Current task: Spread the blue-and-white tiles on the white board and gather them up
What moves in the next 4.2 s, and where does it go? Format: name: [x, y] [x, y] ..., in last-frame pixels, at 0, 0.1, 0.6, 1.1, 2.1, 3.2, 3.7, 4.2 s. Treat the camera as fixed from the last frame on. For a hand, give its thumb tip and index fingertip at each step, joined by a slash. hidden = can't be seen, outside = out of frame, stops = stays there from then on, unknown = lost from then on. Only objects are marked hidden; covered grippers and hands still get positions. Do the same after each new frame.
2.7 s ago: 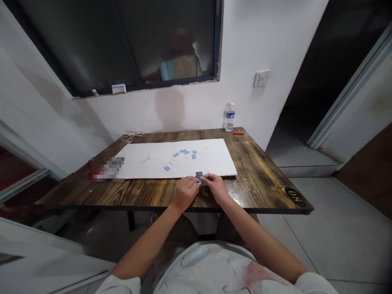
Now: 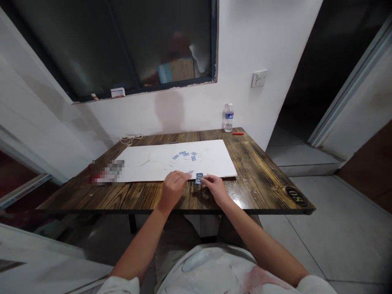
left hand: [188, 179]/[193, 177] [195, 181]/[200, 181] [202, 186]/[204, 186] [200, 181]/[201, 176] [200, 182]/[200, 177] [198, 185]/[200, 184] [183, 172]/[185, 169] [191, 166]/[190, 166]

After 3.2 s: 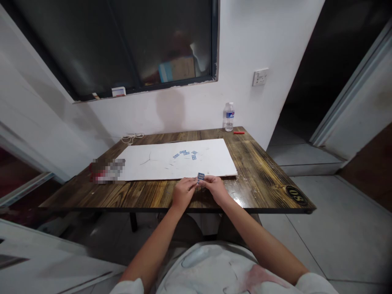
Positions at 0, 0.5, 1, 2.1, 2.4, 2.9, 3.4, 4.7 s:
blue-and-white tile: [171, 165] [171, 165] [171, 165] [171, 165] [171, 165] [171, 165] hidden [199, 178]
left hand: [198, 184]/[201, 182] [184, 171]/[185, 168] [191, 165]/[191, 165] [195, 172]/[195, 173] [196, 174]/[196, 175] [197, 173]/[198, 175] [184, 179]/[183, 170] [198, 176]/[196, 176]

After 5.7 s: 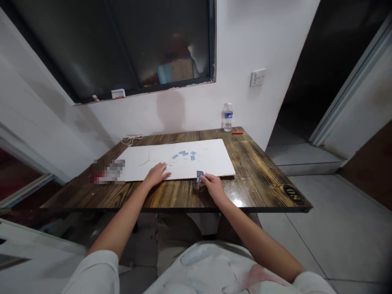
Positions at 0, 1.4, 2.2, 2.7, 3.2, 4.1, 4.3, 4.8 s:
blue-and-white tile: hidden [170, 166] [170, 166] hidden hidden [162, 177] [162, 178] [190, 183]
left hand: [171, 173]/[169, 166] [194, 179]/[192, 181] [198, 179]/[195, 181] [176, 169]/[176, 164] [176, 178]/[176, 172] [162, 177]/[162, 179] [162, 177]/[161, 180] [188, 181]/[187, 185]

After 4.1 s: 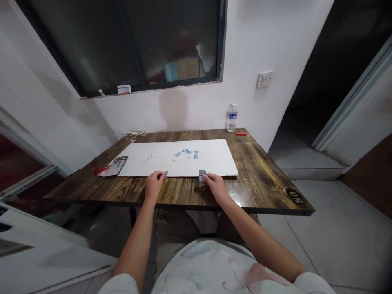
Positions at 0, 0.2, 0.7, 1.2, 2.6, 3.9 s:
stack of blue-and-white tiles: [202, 175] [202, 175] [200, 177] [199, 177] [189, 176] [190, 175]
blue-and-white tile: [165, 173] [166, 174] [193, 180] [198, 180] hidden hidden
blue-and-white tile: hidden hidden [210, 170] [210, 170] hidden [203, 179]
left hand: [165, 174]/[165, 175] [165, 173]/[164, 176] [191, 178]/[190, 182] [198, 177]/[195, 181] [190, 178]/[187, 177] [191, 177]/[188, 177]
right hand: [203, 175]/[201, 178] [202, 175]/[200, 178] [201, 176]/[199, 179] [199, 177]/[197, 181] [200, 167]/[201, 159] [206, 178]/[205, 180]

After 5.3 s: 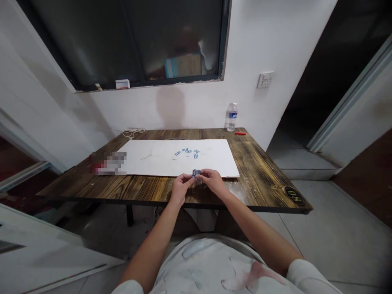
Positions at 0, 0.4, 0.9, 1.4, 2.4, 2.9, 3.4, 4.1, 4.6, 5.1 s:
blue-and-white tile: hidden hidden hidden [206, 168] [206, 177] [200, 178] hidden hidden hidden hidden
right hand: [196, 175]/[197, 176] [203, 157]/[202, 154] [201, 161]/[202, 156] [205, 175]/[204, 166] [208, 175]/[209, 177] [202, 176]/[204, 178] [200, 177]/[201, 176] [197, 175]/[199, 178] [197, 161]/[195, 155] [195, 174]/[194, 166]

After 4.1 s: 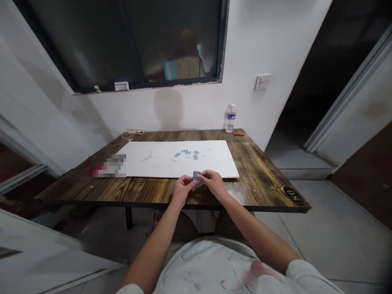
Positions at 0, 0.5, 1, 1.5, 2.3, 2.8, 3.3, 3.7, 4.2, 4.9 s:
blue-and-white tile: [195, 158] [195, 158] [196, 163] [201, 168] [204, 170] [197, 173] [195, 175] hidden hidden hidden
right hand: [197, 176]/[199, 179] [197, 162]/[195, 156] [195, 175]/[194, 167] [204, 176]/[200, 175] [206, 174]/[203, 173] [202, 179]/[198, 178] [198, 181]/[193, 179] [198, 182]/[191, 180] [202, 165]/[198, 163] [206, 153]/[204, 153]

